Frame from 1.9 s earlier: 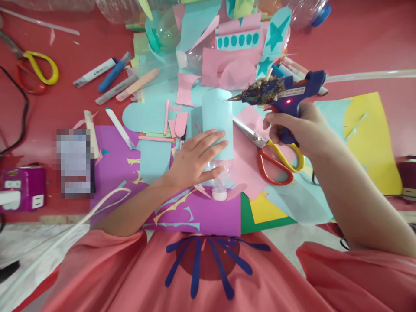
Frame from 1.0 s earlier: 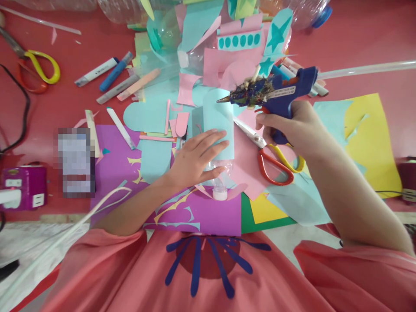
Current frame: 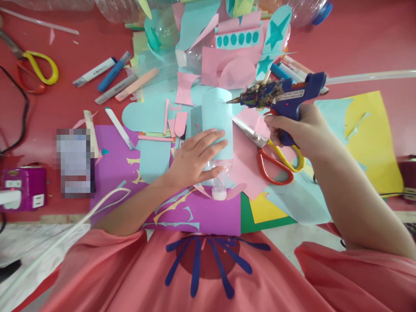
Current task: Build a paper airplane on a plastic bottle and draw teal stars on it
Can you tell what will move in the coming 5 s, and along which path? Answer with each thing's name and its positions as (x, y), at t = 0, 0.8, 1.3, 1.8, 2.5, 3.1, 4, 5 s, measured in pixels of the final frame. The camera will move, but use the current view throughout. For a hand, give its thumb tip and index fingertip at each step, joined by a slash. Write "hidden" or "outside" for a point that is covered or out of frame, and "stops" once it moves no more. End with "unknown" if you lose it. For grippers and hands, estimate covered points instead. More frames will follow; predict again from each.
dark blue hot glue gun: (285, 97) (361, 124) (348, 134) stops
plastic bottle wrapped in light blue paper: (218, 140) (218, 140) (218, 141) (218, 142) (218, 151) (218, 152) (218, 145) (218, 145)
pink folded paper tail piece: (181, 124) (181, 124) (181, 124) (181, 124) (181, 124) (180, 119) (220, 160) (221, 151)
left hand: (223, 168)/(228, 144) (223, 168)/(229, 143) (222, 169)/(229, 143) (222, 169)/(229, 143) (223, 176)/(226, 154) (182, 126)/(178, 131) (217, 173)/(208, 174) (208, 157)/(201, 159)
right hand: (262, 122)/(276, 129) (360, 119)/(356, 135) (333, 134)/(336, 140) (220, 154)/(221, 129) (220, 166)/(216, 140) (223, 169)/(216, 143) (221, 183)/(222, 164) (238, 156)/(242, 155)

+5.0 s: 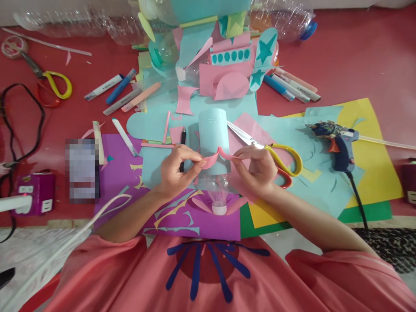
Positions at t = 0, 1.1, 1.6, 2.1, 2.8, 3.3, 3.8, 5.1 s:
pink folded paper tail piece: (216, 157) (227, 164) (225, 167) (217, 159) (223, 110) (218, 114) (218, 115) (222, 115)
left hand: (206, 162)/(199, 165) (219, 177)/(224, 154) (217, 173)/(218, 163) (200, 161)/(210, 161) (195, 118)/(203, 117) (190, 119)/(200, 120) (196, 120)/(199, 121) (212, 137)/(220, 124)
right hand: (234, 161)/(237, 160) (233, 166)/(224, 163) (233, 170)/(222, 169) (235, 160)/(226, 160) (238, 111)/(234, 113) (233, 115)/(227, 118) (232, 119)/(226, 119) (226, 126)/(217, 126)

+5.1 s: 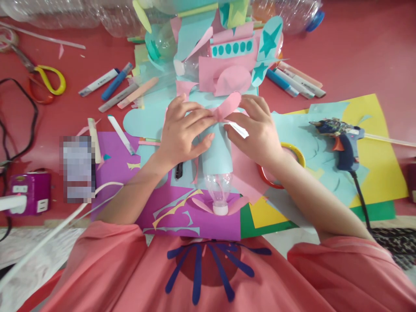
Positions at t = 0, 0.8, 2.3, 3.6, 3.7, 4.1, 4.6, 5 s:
plastic bottle wrapped in light blue paper: (217, 157) (215, 158) (214, 158) (216, 157) (216, 158) (215, 160) (218, 178) (219, 178)
pink folded paper tail piece: (222, 111) (215, 109) (219, 110) (220, 109) (220, 110) (217, 115) (211, 137) (214, 136)
left hand: (212, 135)/(220, 121) (214, 136)/(213, 121) (214, 140)/(213, 118) (216, 136)/(211, 113) (211, 136)/(212, 116) (212, 165)/(218, 138) (216, 177)/(216, 158) (215, 177)/(214, 142)
right hand: (227, 123)/(218, 123) (226, 129)/(208, 127) (225, 130)/(210, 126) (225, 130)/(214, 120) (227, 135)/(219, 118) (224, 159)/(229, 127) (223, 169)/(225, 151) (228, 165)/(231, 134)

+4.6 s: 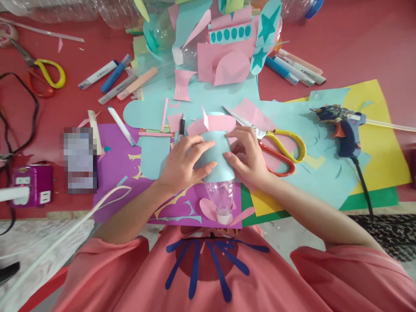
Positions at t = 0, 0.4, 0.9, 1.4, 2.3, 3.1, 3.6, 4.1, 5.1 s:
pink folded paper tail piece: (209, 124) (213, 122) (217, 121) (222, 120) (222, 120) (216, 126) (211, 126) (217, 119) (220, 115)
left hand: (215, 164)/(215, 145) (214, 164)/(213, 128) (214, 164)/(213, 128) (218, 173)/(220, 130) (216, 168)/(217, 127) (213, 156)/(207, 114) (207, 148)/(204, 116) (209, 149)/(205, 113) (210, 149)/(218, 116)
right hand: (222, 156)/(224, 138) (227, 152)/(230, 120) (222, 159)/(217, 128) (229, 154)/(226, 124) (221, 157)/(223, 126) (219, 162)/(232, 117) (219, 218)/(197, 182) (219, 193)/(205, 151) (219, 166)/(219, 122)

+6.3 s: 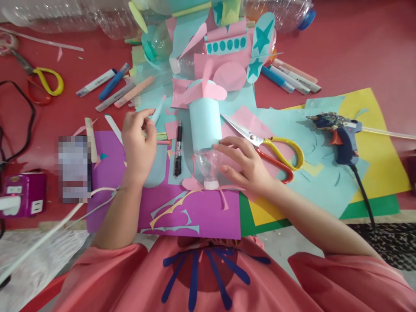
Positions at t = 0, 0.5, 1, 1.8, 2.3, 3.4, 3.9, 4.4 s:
dark blue hot glue gun: (342, 130) (342, 130) (342, 130) (359, 129) (368, 128) (257, 152) stops
pink folded paper tail piece: (205, 89) (215, 88) stops
light blue paper wing with pink stick: (157, 113) (194, 184) (202, 177) (201, 172) (201, 174) (200, 188) stops
left hand: (152, 120)/(155, 112) (193, 153)/(191, 150) (215, 167)/(193, 175) (205, 155)/(187, 171) (210, 159)/(187, 173) (215, 177)/(187, 180) stops
right hand: (222, 166)/(212, 149) (229, 185)/(217, 164) (219, 167)/(222, 170) unknown

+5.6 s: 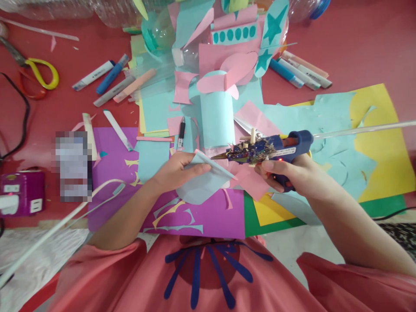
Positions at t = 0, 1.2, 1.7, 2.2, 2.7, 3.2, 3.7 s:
dark blue hot glue gun: (273, 152) (280, 152) (286, 151) (294, 151) (300, 148) (290, 147) (287, 148)
light blue paper wing with pink stick: (203, 179) (200, 173) (198, 170) (196, 167) (195, 166) (198, 169) (199, 170)
left hand: (211, 167)/(207, 174) (205, 159)/(203, 164) (205, 155)/(199, 162) (200, 151)/(197, 160) (201, 151)/(196, 159) (204, 154)/(196, 164) (203, 155)/(198, 164)
right hand: (255, 163)/(272, 179) (265, 162)/(279, 182) (268, 161)/(279, 177) (274, 161)/(292, 184) (280, 158)/(296, 179) (270, 160)/(279, 173) (267, 159)/(284, 178)

